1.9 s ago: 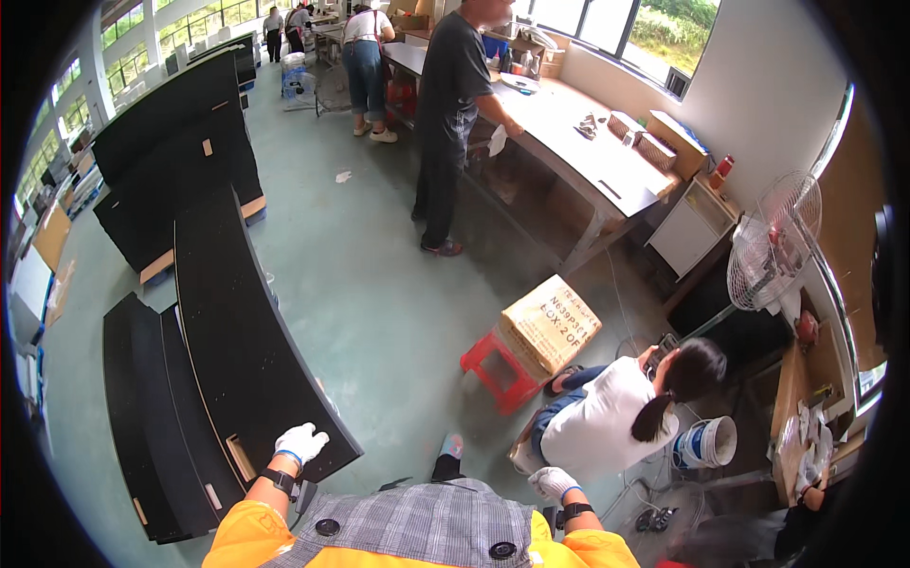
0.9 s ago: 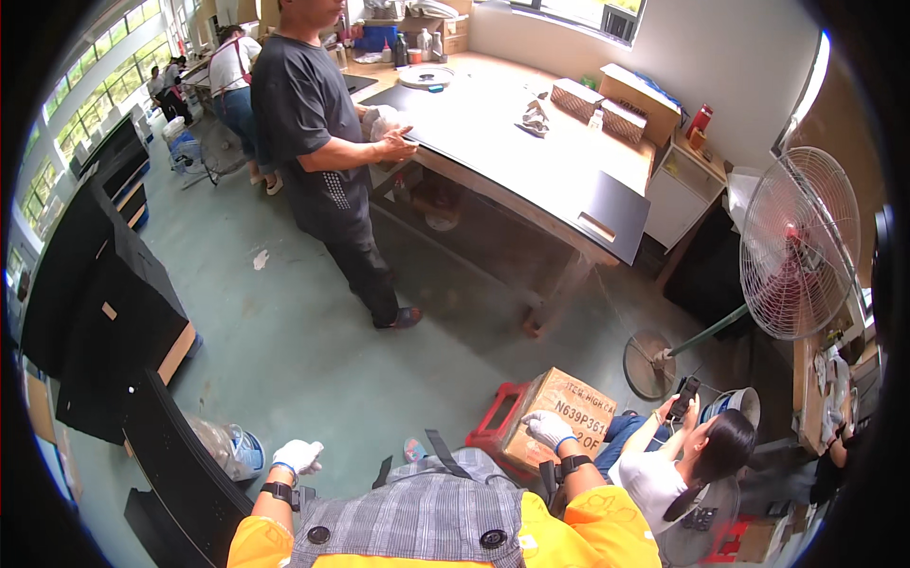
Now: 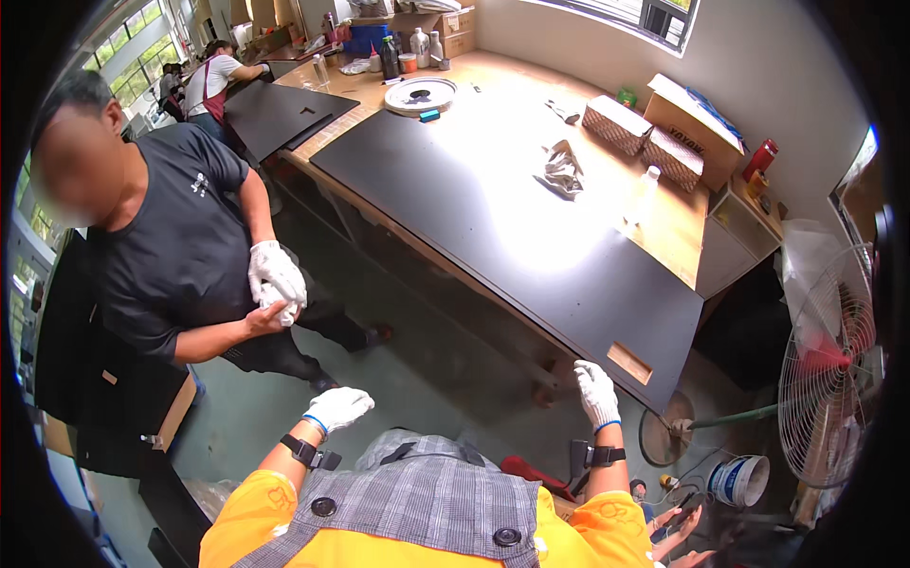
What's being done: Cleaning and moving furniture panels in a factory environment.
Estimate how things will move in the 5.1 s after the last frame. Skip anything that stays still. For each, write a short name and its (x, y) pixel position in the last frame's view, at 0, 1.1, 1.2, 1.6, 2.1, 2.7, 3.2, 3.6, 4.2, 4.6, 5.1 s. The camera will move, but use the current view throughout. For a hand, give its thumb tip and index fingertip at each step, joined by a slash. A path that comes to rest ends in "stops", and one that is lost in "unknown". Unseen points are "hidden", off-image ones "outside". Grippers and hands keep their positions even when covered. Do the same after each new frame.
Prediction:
white cleaning rag: (560, 170) (561, 164) (559, 168) (565, 182) (501, 255) (503, 269) (511, 283) (516, 293) (538, 322) (544, 297) (455, 218)
left hand: (370, 404)/(367, 404) (360, 220)/(352, 218) (353, 219)/(344, 219) (340, 202)/(329, 202) (323, 164)/(314, 169) (317, 163)/(311, 174) (328, 117)/(326, 117) (374, 94)/(381, 89) (359, 150)/(352, 156) (342, 167)/(335, 163) (342, 173)/(344, 163)
right hand: (580, 372)/(580, 364) (563, 180)/(582, 163) (558, 173)/(575, 158) (587, 180)/(597, 171) (539, 263)/(540, 263) (522, 299)/(532, 315) (526, 316)/(536, 328) (529, 324)/(540, 336) (552, 349)/(558, 359) (578, 307)/(603, 305) (457, 220)/(484, 203)

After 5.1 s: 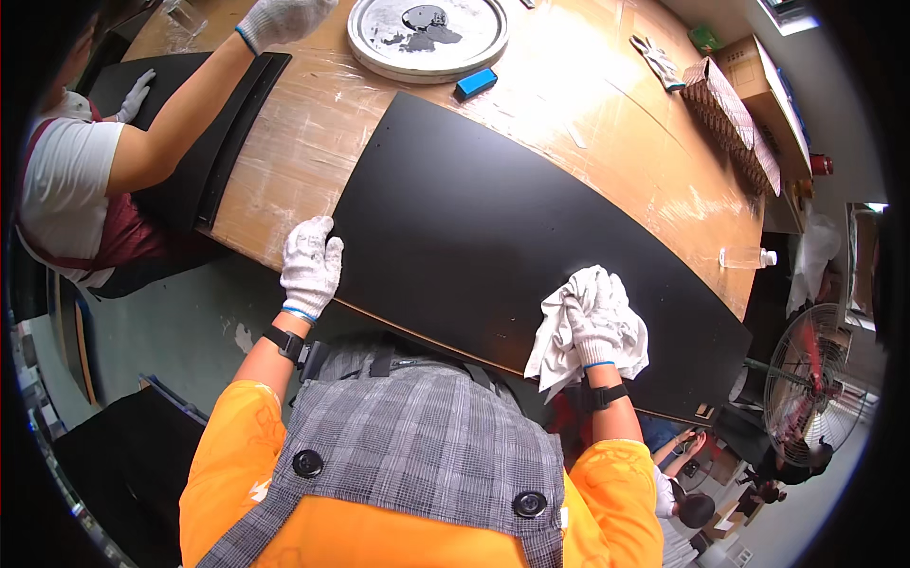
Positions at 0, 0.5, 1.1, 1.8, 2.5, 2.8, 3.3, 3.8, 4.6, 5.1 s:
white cleaning rag: (580, 324) (566, 294) (577, 269) (573, 232) (527, 206) (546, 262) (533, 260) (496, 213) (394, 148) (463, 185)
left hand: (336, 242)/(328, 219) (343, 243)/(334, 221) (344, 238)/(333, 218) (359, 238)/(349, 220) (348, 238)/(340, 219) (346, 240)/(339, 223) (345, 240)/(339, 221) (342, 242)/(335, 224) (333, 245)/(329, 227) (276, 271)/(265, 257)
right hand: (568, 301)/(600, 271) (531, 295)/(527, 255) (528, 285)/(522, 269) (523, 277)/(515, 252) (496, 271)/(479, 237) (495, 280)/(480, 246) (465, 290)/(450, 255) (527, 229)/(525, 205) (391, 163)/(385, 131) (458, 193)/(450, 158)

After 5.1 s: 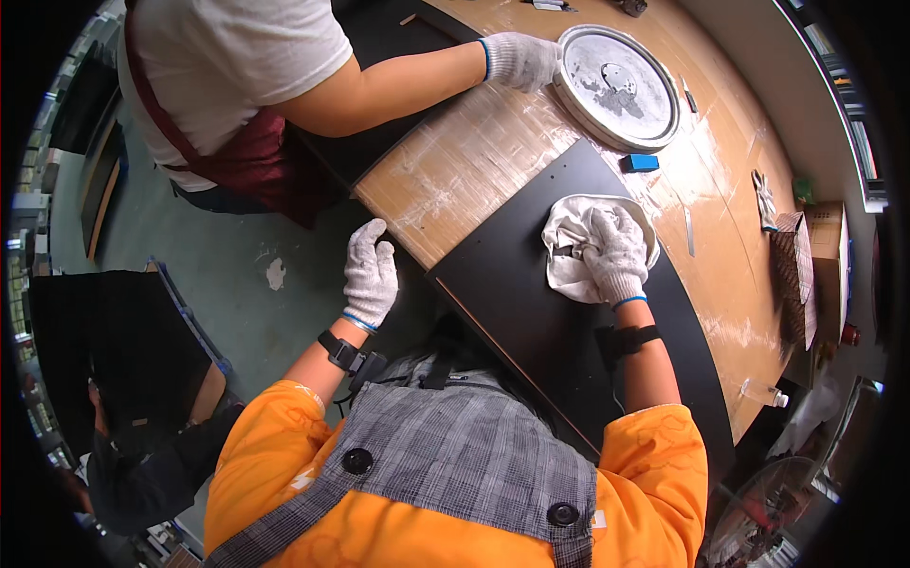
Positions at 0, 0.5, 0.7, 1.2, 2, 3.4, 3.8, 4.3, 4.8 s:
white cleaning rag: (590, 244) (559, 362) (581, 383) (574, 381) (578, 384) (612, 468) (608, 467) (586, 444) (561, 422)
left hand: (387, 244)/(381, 225) (438, 266)/(442, 251) (477, 270)/(468, 264) (485, 274)/(477, 271) (484, 265)/(481, 257) (530, 273)/(549, 253) stops
right hand: (583, 249)/(588, 216) (551, 393)/(544, 360) (573, 405)/(577, 375) (569, 399)/(576, 374) (568, 401)/(578, 374) (612, 470)/(626, 468) (612, 468)/(622, 467) (590, 448)/(603, 445) (570, 423)/(580, 423)

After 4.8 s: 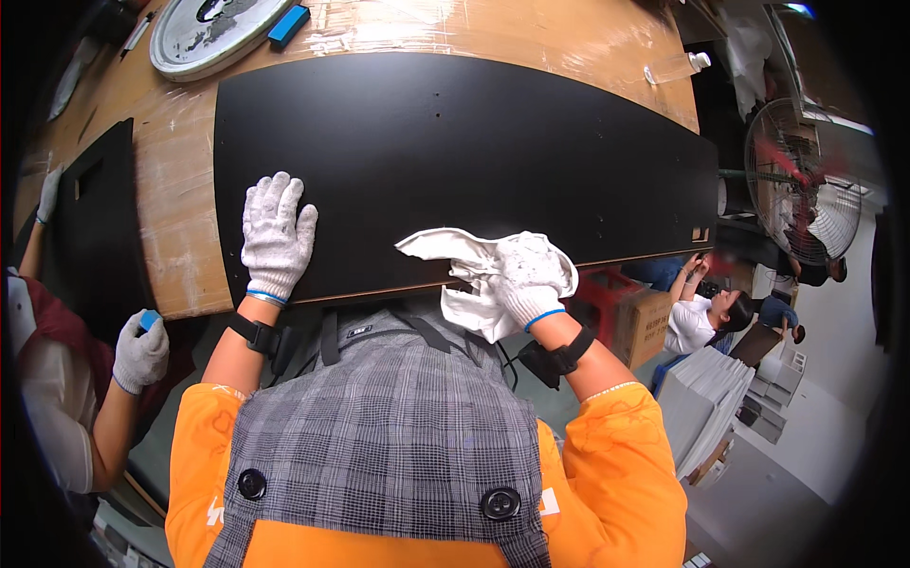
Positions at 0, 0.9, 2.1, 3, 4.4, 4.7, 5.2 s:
white cleaning rag: (491, 277) (496, 277) (664, 257) (666, 273) (654, 229) stops
left hand: (308, 209)/(298, 182) (306, 208)/(296, 181) (375, 181)/(365, 155) (409, 161)/(407, 133) (435, 156)/(420, 136) (446, 162)/(437, 137) (431, 147)/(422, 126)
right hand: (498, 270)/(510, 259) (502, 269)/(512, 261) (661, 246)/(667, 248) (672, 261)/(673, 263) (645, 224)/(658, 214) (644, 218)/(657, 213) (650, 210)/(658, 211)

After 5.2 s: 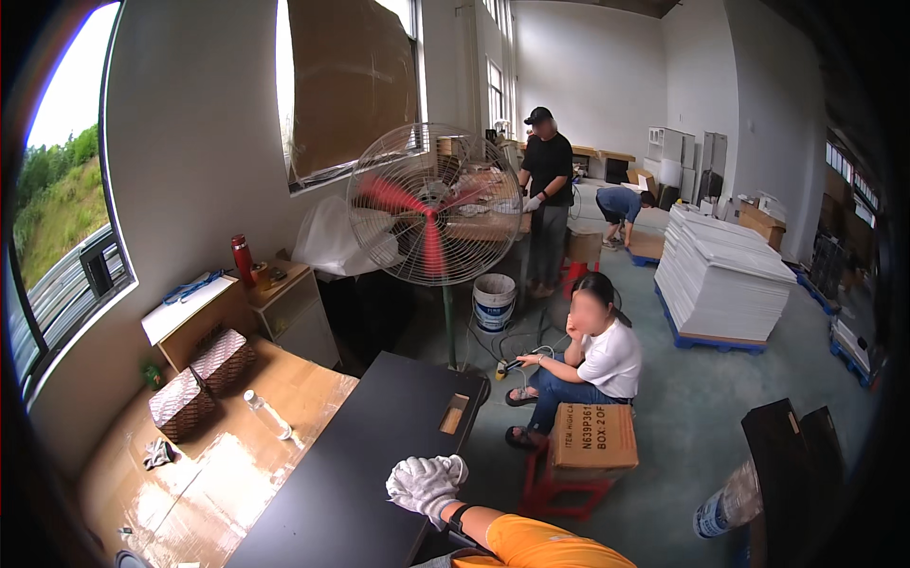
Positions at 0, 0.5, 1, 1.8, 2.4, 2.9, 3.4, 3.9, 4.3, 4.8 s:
right hand: (398, 487)/(405, 474) (397, 485)/(404, 475) (398, 485)/(403, 475) (400, 494)/(405, 479) (402, 491)/(406, 477) (400, 486)/(406, 479) (401, 486)/(406, 476) (410, 489)/(420, 490) (396, 493)/(404, 488) (362, 513)/(371, 510)

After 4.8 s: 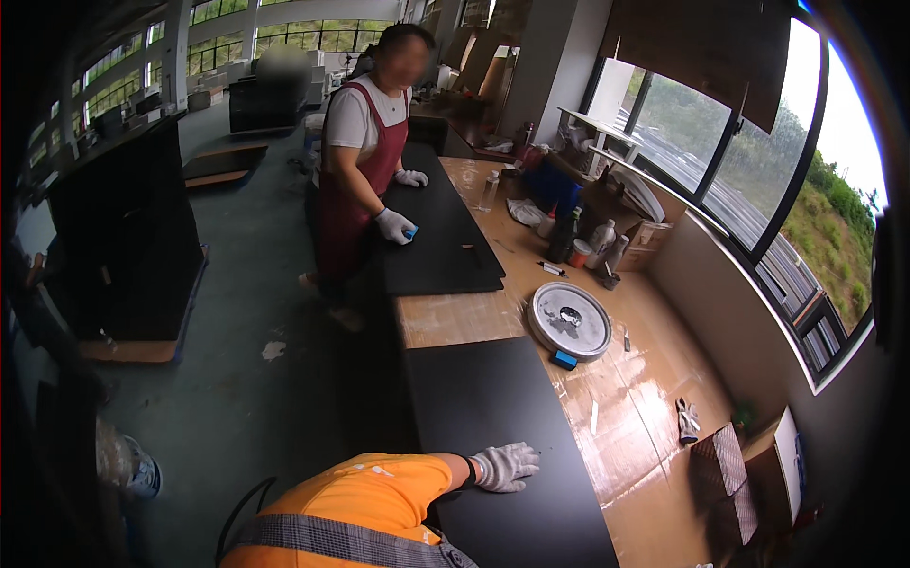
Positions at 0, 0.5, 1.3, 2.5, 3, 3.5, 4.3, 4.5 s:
left hand: (523, 485)/(536, 468) (487, 494)/(509, 481) unknown

